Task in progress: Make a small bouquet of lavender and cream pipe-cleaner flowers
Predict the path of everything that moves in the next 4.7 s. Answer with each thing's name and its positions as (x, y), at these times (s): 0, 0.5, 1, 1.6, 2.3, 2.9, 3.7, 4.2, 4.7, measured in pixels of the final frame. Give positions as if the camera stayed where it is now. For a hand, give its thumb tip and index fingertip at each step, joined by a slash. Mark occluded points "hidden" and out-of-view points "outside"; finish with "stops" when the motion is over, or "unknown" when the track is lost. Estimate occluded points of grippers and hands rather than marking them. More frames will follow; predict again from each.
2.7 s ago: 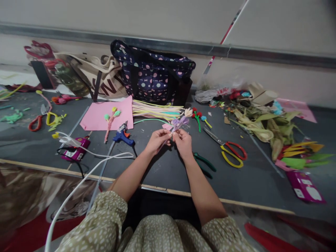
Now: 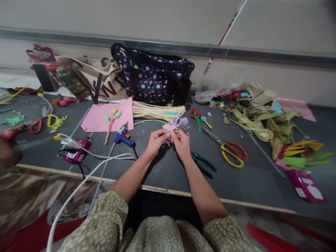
lavender and cream pipe-cleaner flower bouquet: (173, 127) (174, 126) (176, 126) (174, 127) (173, 127) (170, 130) (171, 131) (171, 130) (177, 134)
left hand: (171, 134)/(170, 136) (171, 135)/(170, 137) (172, 136)/(170, 137) (172, 135)/(170, 136) (172, 136)/(169, 138) (170, 132)/(169, 134) (172, 135)/(171, 138) (172, 134)/(171, 137) (178, 141)/(176, 141)
right hand: (172, 134)/(172, 135) (172, 134)/(172, 134) (173, 134)/(173, 134) (172, 134)/(172, 135) (172, 134)/(172, 135) (170, 135)/(170, 137) (172, 134)/(173, 132) (173, 132)/(174, 132) (178, 137)/(179, 138)

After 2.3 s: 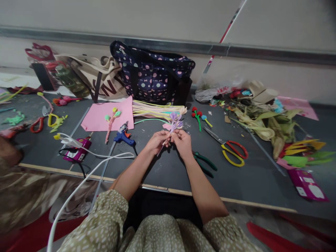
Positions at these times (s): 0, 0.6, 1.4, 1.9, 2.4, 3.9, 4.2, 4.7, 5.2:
lavender and cream pipe-cleaner flower bouquet: (174, 126) (171, 129) (171, 130) (171, 129) (178, 133) outside (170, 251) (175, 230) (173, 210)
left hand: (172, 135)/(170, 137) (171, 131)/(169, 133) (172, 134)/(171, 137) (172, 133)/(171, 136) (179, 140)/(176, 140) outside outside outside/(172, 236) (172, 232)/(169, 218)
right hand: (172, 133)/(172, 134) (170, 134)/(170, 136) (173, 133)/(174, 131) (174, 131)/(175, 131) (178, 136)/(180, 137) outside outside (177, 243)/(177, 232) (173, 218)/(173, 213)

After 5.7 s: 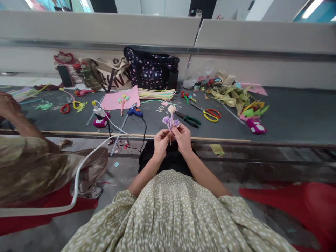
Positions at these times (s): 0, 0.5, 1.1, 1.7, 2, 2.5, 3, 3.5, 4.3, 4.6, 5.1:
lavender and cream pipe-cleaner flower bouquet: (171, 124) (174, 125) (174, 123) (170, 124) (169, 124) (170, 125) (171, 124) (170, 126) (173, 130) (172, 131) (167, 127)
right hand: (173, 128)/(173, 129) (175, 128)/(175, 130) (175, 128)/(176, 129) (172, 128)/(172, 129) (171, 128)/(171, 129) (171, 128)/(171, 129) (172, 127)/(172, 128) (172, 129)/(172, 127) (175, 136)/(177, 134) (174, 136)/(177, 134) (171, 136)/(172, 134)

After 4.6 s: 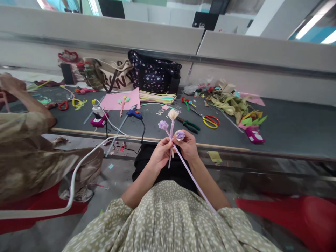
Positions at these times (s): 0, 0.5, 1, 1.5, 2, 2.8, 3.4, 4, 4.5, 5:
lavender and cream pipe-cleaner flower bouquet: (171, 134) (166, 131) (168, 131) (169, 132) (170, 131) (168, 132) (170, 124) (171, 124) stops
left hand: (174, 143)/(171, 142) (168, 139)/(166, 137) (168, 139)/(166, 138) (171, 139)/(168, 137) (172, 137)/(169, 137) (171, 138)/(169, 138) (172, 128)/(171, 129) (171, 134)/(172, 131) stops
right hand: (173, 139)/(176, 138) (170, 139)/(171, 137) (169, 139)/(168, 139) (173, 139)/(171, 140) (173, 139)/(172, 140) (170, 141)/(170, 142) (171, 131)/(172, 132) (173, 131)/(173, 132) (173, 132)/(174, 133) (173, 133)/(174, 136)

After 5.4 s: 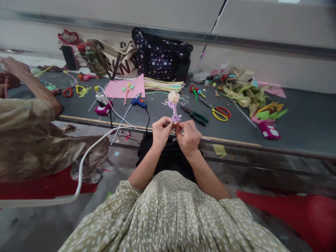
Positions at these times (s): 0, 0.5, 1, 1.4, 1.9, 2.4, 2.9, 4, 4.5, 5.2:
lavender and cream pipe-cleaner flower bouquet: (175, 115) (173, 115) (172, 116) (172, 119) (177, 117) (178, 117) (172, 117) (171, 120) (173, 116) (169, 117)

